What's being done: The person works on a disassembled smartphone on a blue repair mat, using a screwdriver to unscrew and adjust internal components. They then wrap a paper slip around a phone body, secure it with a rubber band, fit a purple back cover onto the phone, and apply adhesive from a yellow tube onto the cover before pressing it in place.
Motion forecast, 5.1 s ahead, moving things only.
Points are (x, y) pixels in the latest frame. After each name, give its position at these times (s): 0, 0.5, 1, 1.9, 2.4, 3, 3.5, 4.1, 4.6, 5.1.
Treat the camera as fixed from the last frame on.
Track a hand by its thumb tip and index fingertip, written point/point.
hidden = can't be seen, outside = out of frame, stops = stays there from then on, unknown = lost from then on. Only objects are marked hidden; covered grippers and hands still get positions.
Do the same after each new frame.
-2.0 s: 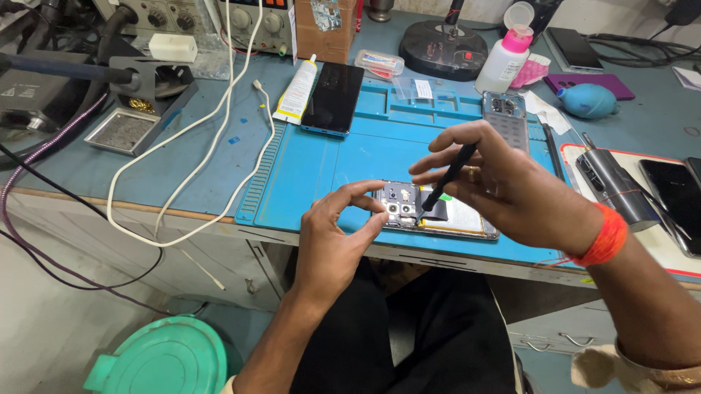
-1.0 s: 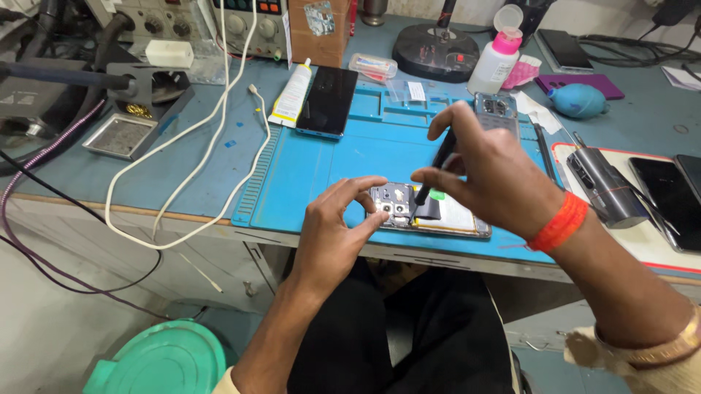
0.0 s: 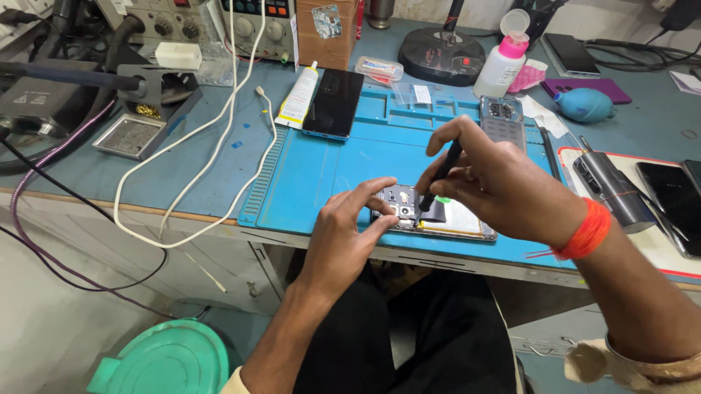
black screwdriver: (440, 176) (445, 162) (441, 163) (431, 175) (424, 183) (424, 178) (426, 179) (471, 173) (575, 172) hidden
opened smartphone body: (434, 213) (434, 214) (434, 213) (433, 214) (433, 213) (433, 213) (433, 212) (429, 214) (421, 212) (413, 229)
black cleaning brush: hidden (572, 198) (572, 198) (572, 198) (572, 198) (572, 198) (572, 198) (572, 198) (572, 198) (565, 144)
left hand: (396, 219)/(395, 181) (399, 222)/(395, 180) (398, 220)/(396, 177) (386, 236)/(398, 195) (382, 231)/(391, 194) (372, 187)/(375, 158) (387, 212)/(386, 173) (378, 240)/(379, 181) (372, 243)/(371, 172) (358, 259)/(356, 188)
right hand: (429, 188)/(433, 151) (433, 169)/(457, 127) (429, 172)/(444, 125) (419, 189)/(428, 148) (425, 195)/(410, 158) (412, 184)/(406, 157) (413, 190)/(413, 161) (461, 179)/(487, 148) (574, 188)/(568, 170) (548, 191)/(559, 188)

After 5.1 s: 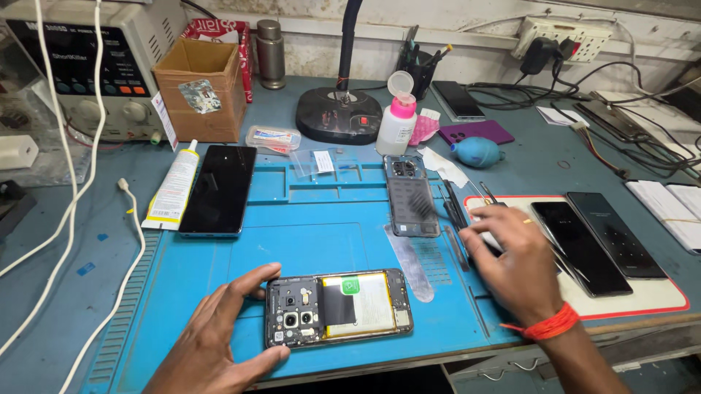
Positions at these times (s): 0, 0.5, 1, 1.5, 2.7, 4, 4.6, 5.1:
opened smartphone body: (338, 308) (343, 312) (342, 308) (336, 308) (342, 303) (335, 278) (333, 254) (332, 256)
gray-blue phone back cover: (411, 196) (413, 196) (416, 207) (389, 283) (334, 306) (331, 276) (330, 259) (331, 259)
black cleaning brush: (464, 222) (467, 215) (469, 210) stops
left hand: (284, 352)/(270, 268) (285, 357)/(284, 274) (304, 329)/(285, 259) (364, 198)/(370, 211) (294, 351)/(299, 283) (306, 306)/(300, 260) (217, 326)/(212, 266) unknown
right hand: (464, 236)/(472, 230) (418, 196)/(444, 176) (433, 198)/(425, 181) (406, 266)/(387, 247) (363, 336)/(321, 293) (364, 296)/(334, 259) (365, 271)/(331, 235) unknown

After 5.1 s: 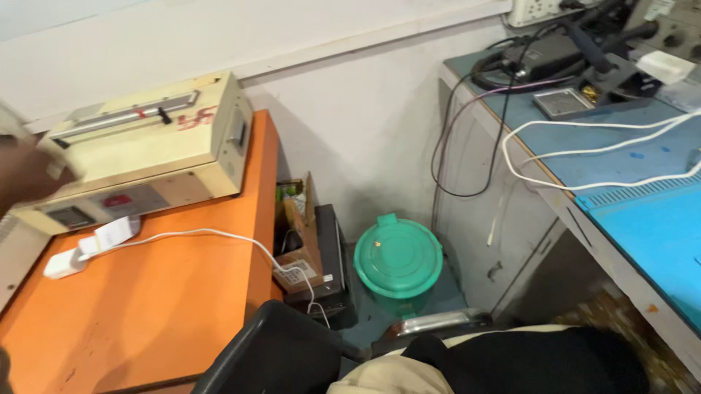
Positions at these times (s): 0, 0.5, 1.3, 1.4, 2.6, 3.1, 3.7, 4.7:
white paper slip: hidden hidden (552, 217) (680, 257) outside outside outside outside
yellow rubber band: hidden hidden hidden hidden outside outside (700, 247) (700, 247)
left hand: (105, 170)/(87, 168) (252, 151)/(246, 140) (539, 229)/(555, 203) (657, 265)/(666, 259) outside outside (675, 250)/(678, 235) outside

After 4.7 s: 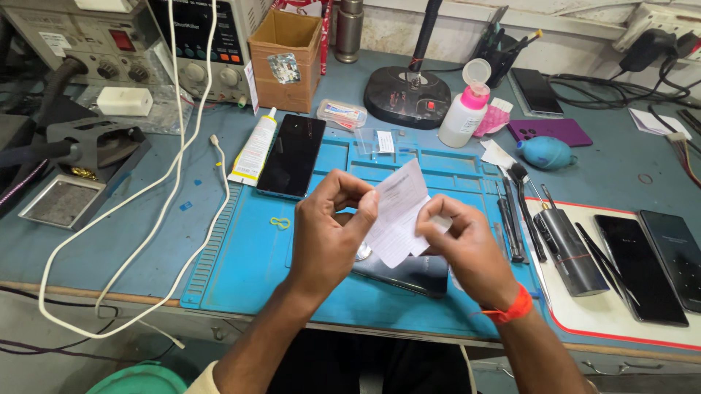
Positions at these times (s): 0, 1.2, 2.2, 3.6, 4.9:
opened smartphone body: (396, 271) (395, 260) (407, 245) (361, 216) (377, 228)
gray-blue phone back cover: (396, 271) (395, 260) (407, 242) hidden hidden
white paper slip: (399, 213) (456, 202) (480, 188) (422, 226) (391, 234)
left hand: (376, 196)/(370, 197) (379, 293)/(404, 261) (383, 245)/(417, 229) (357, 204)/(363, 182) (357, 201)/(376, 192)
right hand: (422, 224)/(418, 223) (469, 200)/(500, 210) (492, 188)/(525, 167) (425, 220)/(415, 206) (403, 234)/(392, 214)

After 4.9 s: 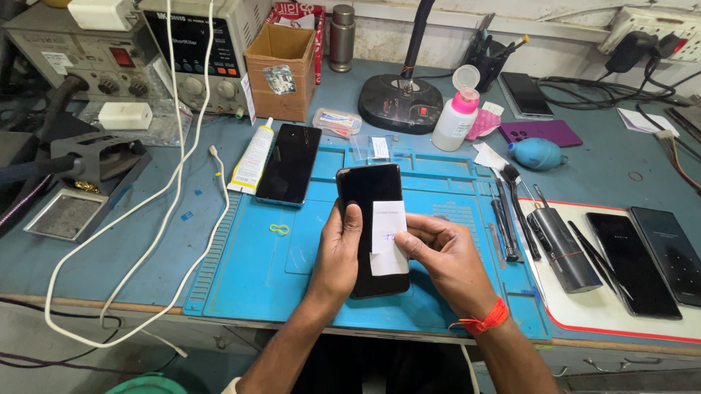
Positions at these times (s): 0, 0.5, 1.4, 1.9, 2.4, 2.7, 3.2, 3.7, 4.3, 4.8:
opened smartphone body: (373, 231) (371, 231) (365, 243) (217, 220) (346, 278) (350, 275) (372, 313) (362, 292) (367, 278) (359, 265)
white paper slip: (389, 238) (390, 234) (376, 232) (221, 202) (358, 264) (360, 261) (392, 311) (377, 278) (382, 260) (372, 250)
yellow rubber band: (279, 229) (279, 229) (279, 229) (281, 225) (318, 217) (345, 211) (408, 198) (382, 250) (379, 246) (353, 247)
left hand: (354, 206)/(373, 197) (352, 206)/(373, 195) (368, 240)/(361, 205) (209, 215)/(211, 194) (345, 259)/(360, 230) (343, 257)/(362, 234) (378, 307)/(383, 264) (367, 273)/(362, 253) (360, 276)/(379, 247) (356, 263)/(373, 258)
right hand: (400, 237)/(389, 218) (402, 233)/(393, 213) (398, 217)/(377, 213) (291, 228)/(292, 223) (361, 239)/(352, 236) (381, 225)/(366, 225) (467, 195)/(413, 187) (433, 262)/(427, 259) (394, 268)/(419, 267) (385, 298)/(389, 281)

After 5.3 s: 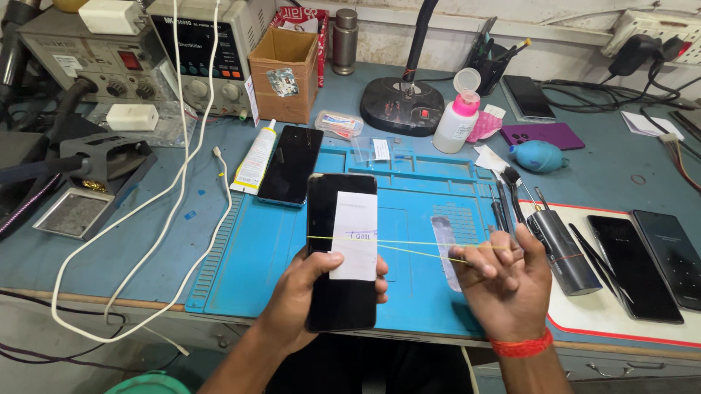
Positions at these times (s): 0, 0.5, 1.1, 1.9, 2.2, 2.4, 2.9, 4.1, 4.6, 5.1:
opened smartphone body: (342, 252) (416, 273) (400, 246) (398, 228) (405, 236) (408, 236) (451, 227) (699, 246) hidden hidden
white paper slip: (354, 235) (419, 258) (405, 230) (412, 238) (418, 250) (423, 252) (458, 252) (700, 247) hidden hidden
yellow rubber band: (394, 244) (445, 211) (399, 252) (419, 225) (431, 243) (440, 253) (478, 252) hidden hidden hidden
left hand: (337, 254)/(374, 249) (381, 302)/(428, 242) (392, 270)/(395, 229) (354, 220)/(373, 213) (379, 221)/(389, 214) (377, 218)/(384, 199) (419, 268)/(414, 201) (415, 313)/(425, 270) (415, 313)/(417, 275) (445, 312)/(446, 256)
right hand: (522, 225)/(514, 261) (536, 221)/(432, 191) (415, 291)/(410, 266) (447, 226)/(448, 206) (421, 284)/(438, 199) (419, 283)/(429, 204) (448, 279)/(457, 218) (669, 247)/outside (597, 183)/(601, 134) (539, 172)/(502, 119)

